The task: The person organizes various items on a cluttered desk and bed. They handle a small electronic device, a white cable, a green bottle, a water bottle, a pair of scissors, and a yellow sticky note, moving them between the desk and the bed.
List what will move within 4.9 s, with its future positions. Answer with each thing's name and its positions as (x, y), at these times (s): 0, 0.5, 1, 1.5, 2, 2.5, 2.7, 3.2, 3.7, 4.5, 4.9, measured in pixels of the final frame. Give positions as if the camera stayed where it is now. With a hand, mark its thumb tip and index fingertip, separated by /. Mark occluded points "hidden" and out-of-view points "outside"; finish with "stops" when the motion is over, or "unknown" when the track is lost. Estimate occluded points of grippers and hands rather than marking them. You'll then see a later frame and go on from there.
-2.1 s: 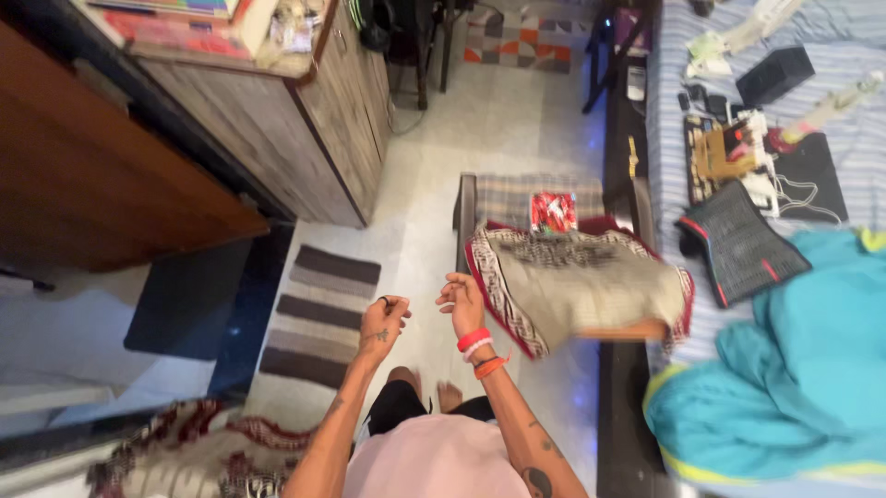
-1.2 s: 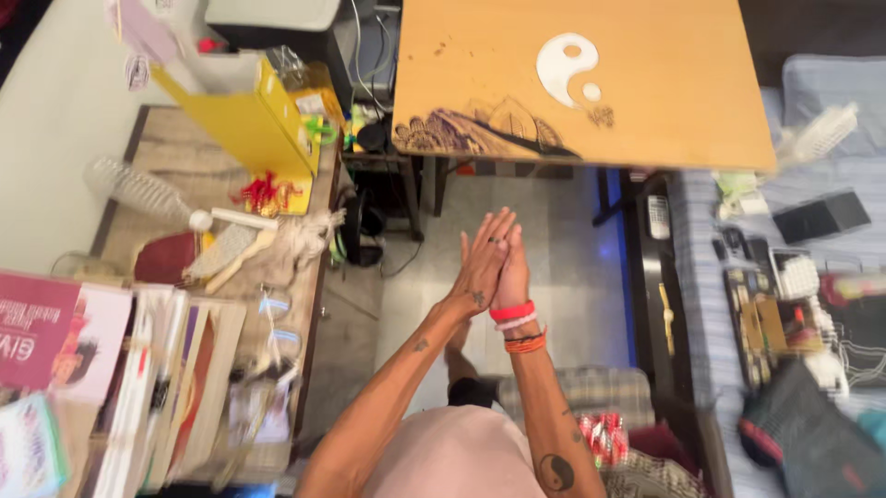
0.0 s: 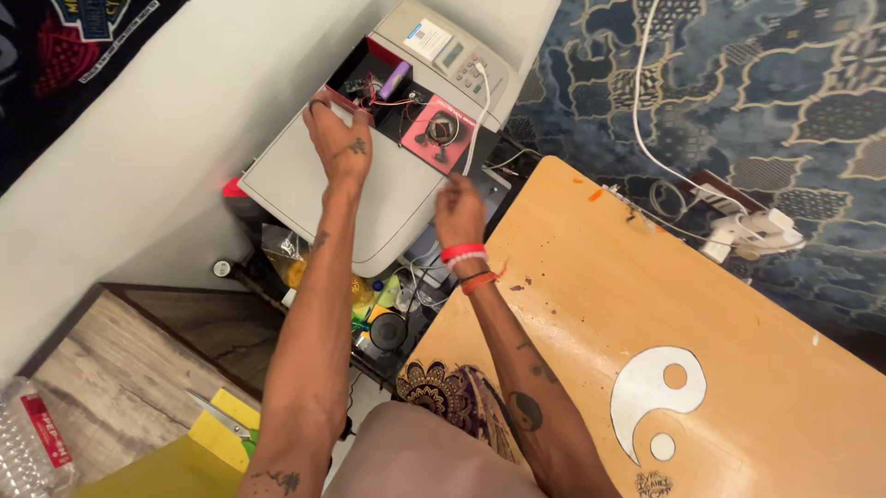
white charging cable: (469, 159) (471, 196) (631, 297) (698, 314) (661, 298) (545, 357) (532, 374) (524, 364) (529, 356) stops
black and red box speaker: (401, 108) (414, 107) (437, 144) (437, 144) (437, 144) (437, 144) (437, 144) (437, 144) (437, 144) (423, 113) (451, 112)
left hand: (360, 110)/(336, 96) (376, 129)/(355, 113) (485, 285)/(500, 259) (433, 293)/(424, 292) (424, 286)/(436, 280) (423, 290)/(434, 284) (419, 293)/(430, 287) (407, 300)/(416, 291) (468, 252)/(462, 251) (343, 101)/(340, 93) (386, 101)/(382, 83)
right hand: (440, 192)/(450, 176) (480, 177)/(496, 160) (703, 279)/(700, 269) (813, 318)/(812, 307) (765, 283)/(765, 269) (611, 284)/(604, 261) (576, 289)/(573, 273) (559, 300)/(565, 289) (503, 219)/(512, 209) (485, 121)/(479, 119) (514, 109)/(509, 99)

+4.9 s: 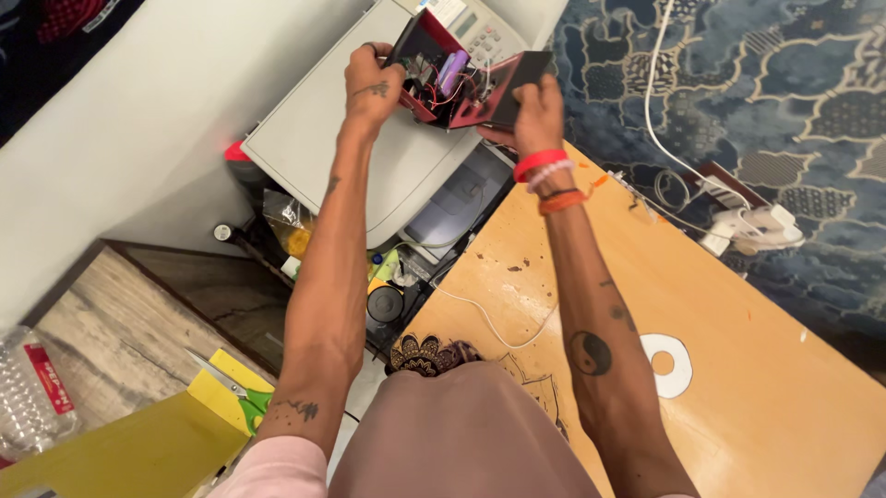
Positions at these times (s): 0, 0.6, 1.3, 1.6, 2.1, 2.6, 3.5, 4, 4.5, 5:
black and red box speaker: (460, 86) (674, 270) (755, 434) (789, 465) (788, 472) (801, 478) (802, 457) (796, 465) (833, 469) (866, 478)
left hand: (394, 71)/(391, 52) (563, 219)/(579, 216) (640, 345)/(674, 362) (679, 376)/(731, 394) (682, 395)/(729, 399) (688, 401)/(740, 406) (680, 382)/(722, 392) (705, 400)/(759, 412) (727, 393)/(787, 408) (734, 398)/(784, 401)
right hand: (524, 87)/(520, 76) (734, 299)/(733, 279) (798, 479)/(799, 471) (768, 468)/(775, 476) (720, 454)/(776, 477) (712, 448)/(758, 450) (772, 463)/(774, 444) outside outside (728, 441)/(738, 446)

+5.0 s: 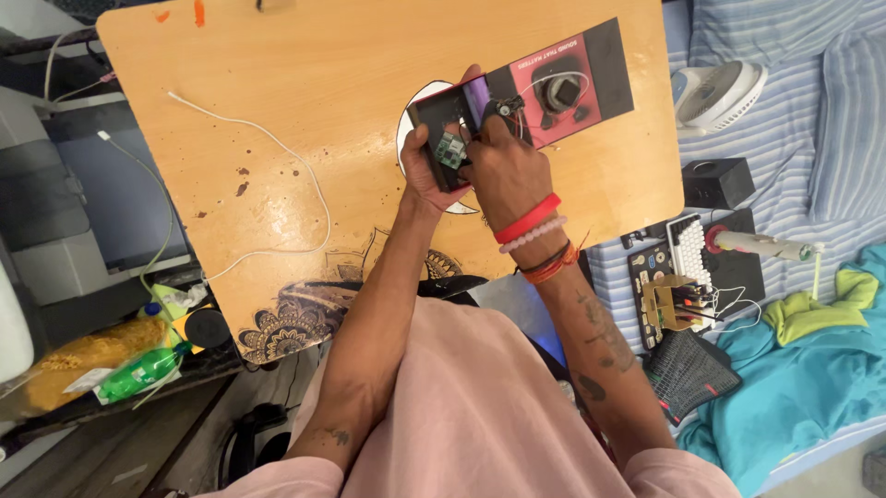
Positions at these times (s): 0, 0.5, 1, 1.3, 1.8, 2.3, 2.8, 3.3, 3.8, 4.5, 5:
black and red box speaker: (509, 107) (503, 100) (505, 97) (507, 93) (502, 104) (461, 111) (470, 102) (464, 86) (451, 79) (501, 71) (516, 61)
left hand: (422, 130)/(478, 73) (419, 128)/(470, 71) (419, 129)/(469, 64) (412, 126)/(467, 66) (407, 120)/(463, 67) (417, 103)/(473, 73) (419, 73)/(489, 66) (407, 69)/(479, 72) (404, 66)/(467, 49) (378, 54)/(446, 35) (398, 61)/(456, 48)
right hand: (466, 163)/(474, 158) (462, 154)/(469, 144) (465, 149)/(470, 140) (479, 151)/(484, 141) (617, 120)/(612, 118) (495, 177)/(500, 157) (529, 134)/(535, 132) (459, 154)/(493, 115) (517, 101)/(544, 120) (589, 69)/(624, 90) (563, 112)/(593, 119)

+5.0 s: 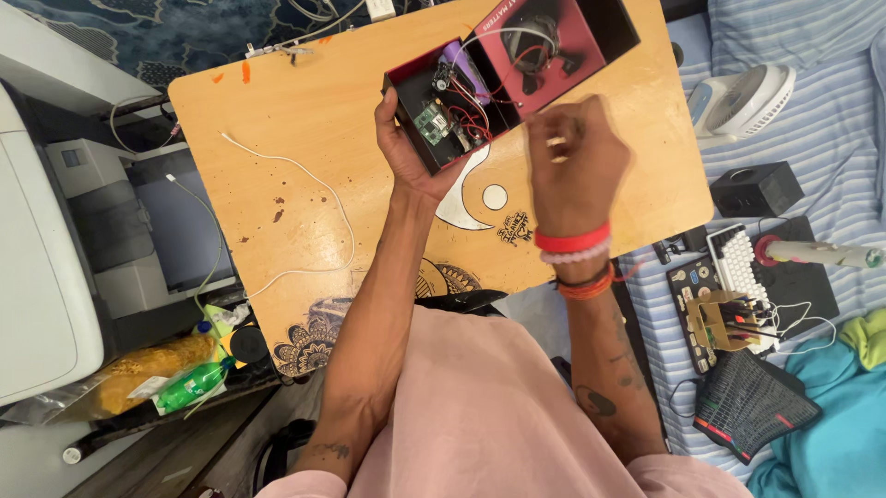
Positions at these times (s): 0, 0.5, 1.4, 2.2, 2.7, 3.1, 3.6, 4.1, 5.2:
black and red box speaker: (491, 76) (497, 68) (438, 91) (437, 90) (364, 91) (277, 105) (235, 206) (291, 169) (501, 137)
left hand: (388, 86)/(438, 71) (396, 89)/(442, 74) (387, 87)/(448, 58) (370, 69)/(441, 56) (279, 84)/(350, 32) (213, 107)/(237, 85) (225, 219)/(229, 201) (296, 215)/(282, 147) (440, 102)/(496, 121)
right hand: (531, 114)/(557, 117) (456, 117)/(491, 116) (448, 149)/(491, 159) (418, 124)/(458, 125) (408, 102)/(446, 121) (299, 66)/(357, 49) (244, 177)/(266, 137) (316, 185)/(330, 128) (500, 155)/(561, 135)

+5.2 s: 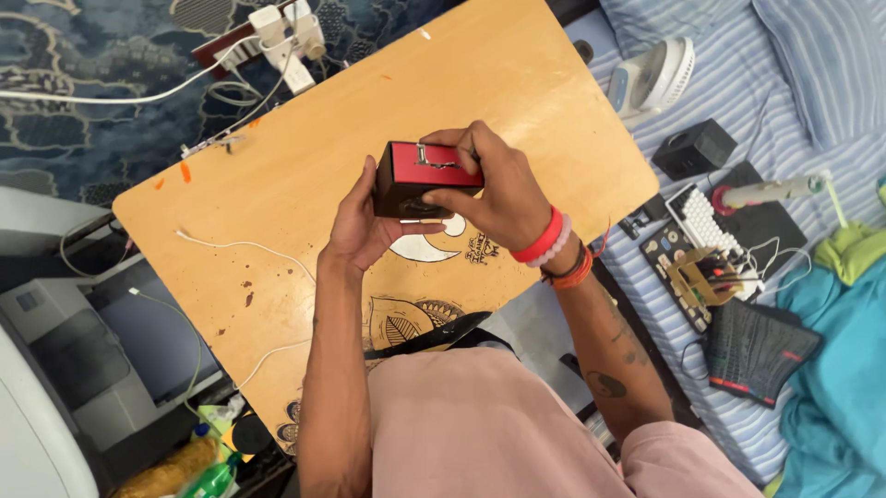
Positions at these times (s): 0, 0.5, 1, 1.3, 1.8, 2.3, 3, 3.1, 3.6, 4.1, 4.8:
black and red box speaker: (426, 178) (517, 194) (617, 282) (680, 332) (712, 273) (672, 250) stops
tiny black USB dongle: hidden hidden hidden hidden hidden hidden hidden hidden hidden (681, 223) (587, 235)
left hand: (366, 159)/(423, 161) (472, 195)/(480, 194) (582, 268)/(584, 268) (650, 311)/(646, 313) (689, 261)/(677, 267) (638, 254)/(627, 259) (636, 256)/(632, 260) (633, 255)/(631, 258) (607, 262)/(602, 265) (667, 225)/(663, 229) (575, 232)/(575, 239)
right hand: (428, 197)/(475, 166) (528, 185)/(576, 179) (641, 279)/(678, 292) (709, 333)/(744, 351) (731, 268)/(750, 283) (689, 257)/(681, 267) (670, 258)/(672, 259) (666, 255)/(668, 256) (645, 234)/(649, 232) (684, 225)/(687, 222) (590, 239)/(590, 230)

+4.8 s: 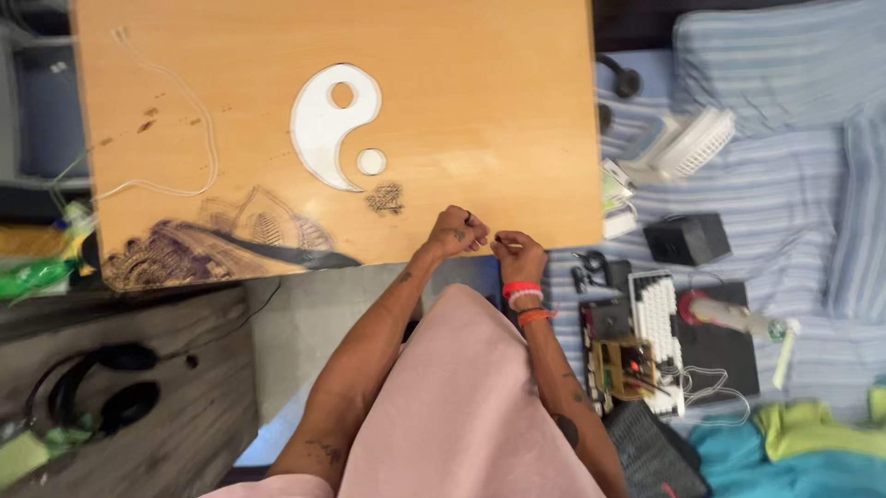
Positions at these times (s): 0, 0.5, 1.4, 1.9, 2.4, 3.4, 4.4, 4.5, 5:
tiny black USB dongle: (497, 239) (498, 178) (501, 171) stops
left hand: (484, 229)/(482, 236) (416, 199)/(416, 201) (413, 185)/(404, 160) (316, 211)/(311, 203) (239, 268)/(227, 267) (341, 203)/(343, 194) (397, 236)/(379, 214) (393, 238)/(381, 221) (324, 242)/(315, 229)
right hand: (496, 243)/(501, 236) (493, 183)/(500, 173) (499, 160)/(506, 151) (508, 162)/(509, 162) (365, 216)/(367, 213) (453, 239)/(455, 240) (499, 302)/(498, 299) (499, 286)/(499, 284) (431, 249)/(431, 244)

